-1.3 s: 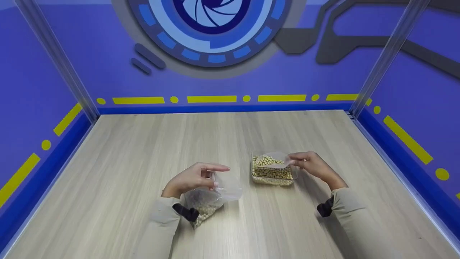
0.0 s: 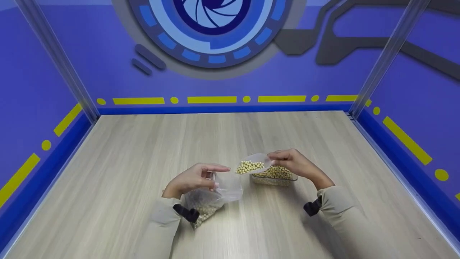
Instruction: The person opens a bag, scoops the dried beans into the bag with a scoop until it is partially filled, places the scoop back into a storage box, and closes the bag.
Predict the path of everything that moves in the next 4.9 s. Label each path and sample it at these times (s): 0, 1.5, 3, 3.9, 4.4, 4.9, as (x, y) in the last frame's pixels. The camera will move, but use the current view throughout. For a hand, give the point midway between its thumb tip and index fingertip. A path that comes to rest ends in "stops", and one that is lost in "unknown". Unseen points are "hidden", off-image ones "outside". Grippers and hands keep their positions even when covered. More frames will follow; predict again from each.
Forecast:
translucent plastic scoop: (256, 164) (247, 172) (246, 170) (279, 152) (292, 152) (293, 153)
right hand: (272, 162) (264, 166) (264, 164) (296, 148) (305, 149) (305, 148)

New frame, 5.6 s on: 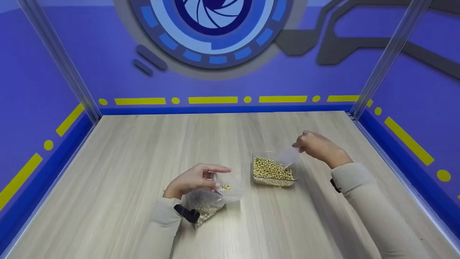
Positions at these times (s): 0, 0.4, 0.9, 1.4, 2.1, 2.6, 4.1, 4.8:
translucent plastic scoop: (288, 156) (285, 159) (283, 162) (279, 164) (277, 167) (277, 166) (276, 164) (272, 157)
right hand: (300, 151) (297, 155) (293, 161) (290, 162) (289, 168) (288, 164) (291, 161) (289, 154)

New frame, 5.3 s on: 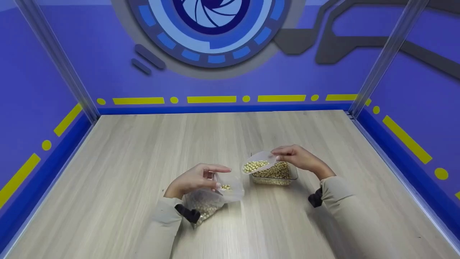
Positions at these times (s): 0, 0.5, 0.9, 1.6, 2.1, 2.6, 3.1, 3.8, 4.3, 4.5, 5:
translucent plastic scoop: (259, 163) (250, 170) (247, 173) (245, 174) (245, 173) (247, 170) (252, 166) (277, 159) (291, 162) (297, 162) (298, 166)
right hand: (276, 159) (267, 164) (264, 167) (262, 167) (263, 166) (263, 164) (269, 161) (294, 156) (307, 158) (310, 158) (309, 162)

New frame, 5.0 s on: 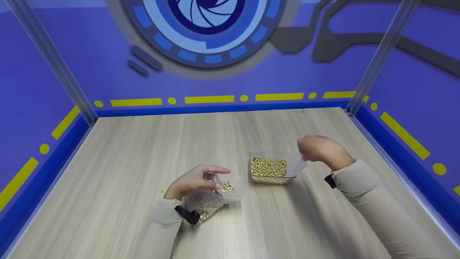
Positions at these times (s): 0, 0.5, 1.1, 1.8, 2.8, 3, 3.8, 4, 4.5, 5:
translucent plastic scoop: (296, 165) (291, 169) (285, 170) (275, 165) (272, 164) stops
right hand: (307, 160) (306, 169) (299, 170) (290, 166) (286, 167) (285, 166) (284, 165) (284, 162) stops

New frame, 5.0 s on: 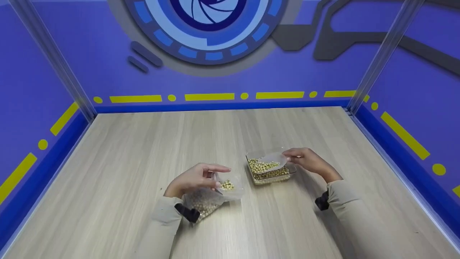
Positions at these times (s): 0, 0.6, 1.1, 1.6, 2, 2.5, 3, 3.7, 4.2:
translucent plastic scoop: (271, 163) (271, 160) (266, 156) (252, 162) (247, 166) (242, 171) (242, 171) (243, 167) (249, 163)
right hand: (287, 160) (288, 157) (283, 153) (269, 157) (263, 160) (259, 163) (259, 162) (260, 160) (268, 156)

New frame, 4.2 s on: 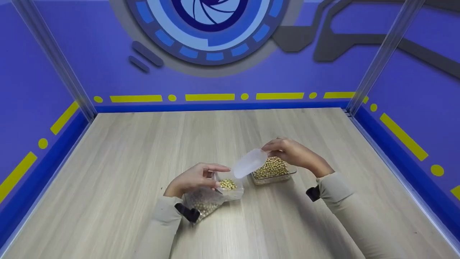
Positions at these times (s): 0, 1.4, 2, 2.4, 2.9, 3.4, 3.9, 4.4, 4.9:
translucent plastic scoop: (250, 163) (285, 149) (283, 151) (277, 154) (276, 158) (274, 161) (272, 164) stops
right hand: (268, 156) (298, 145) (295, 145) (288, 149) (287, 154) (284, 157) (284, 162) (285, 166) (285, 166)

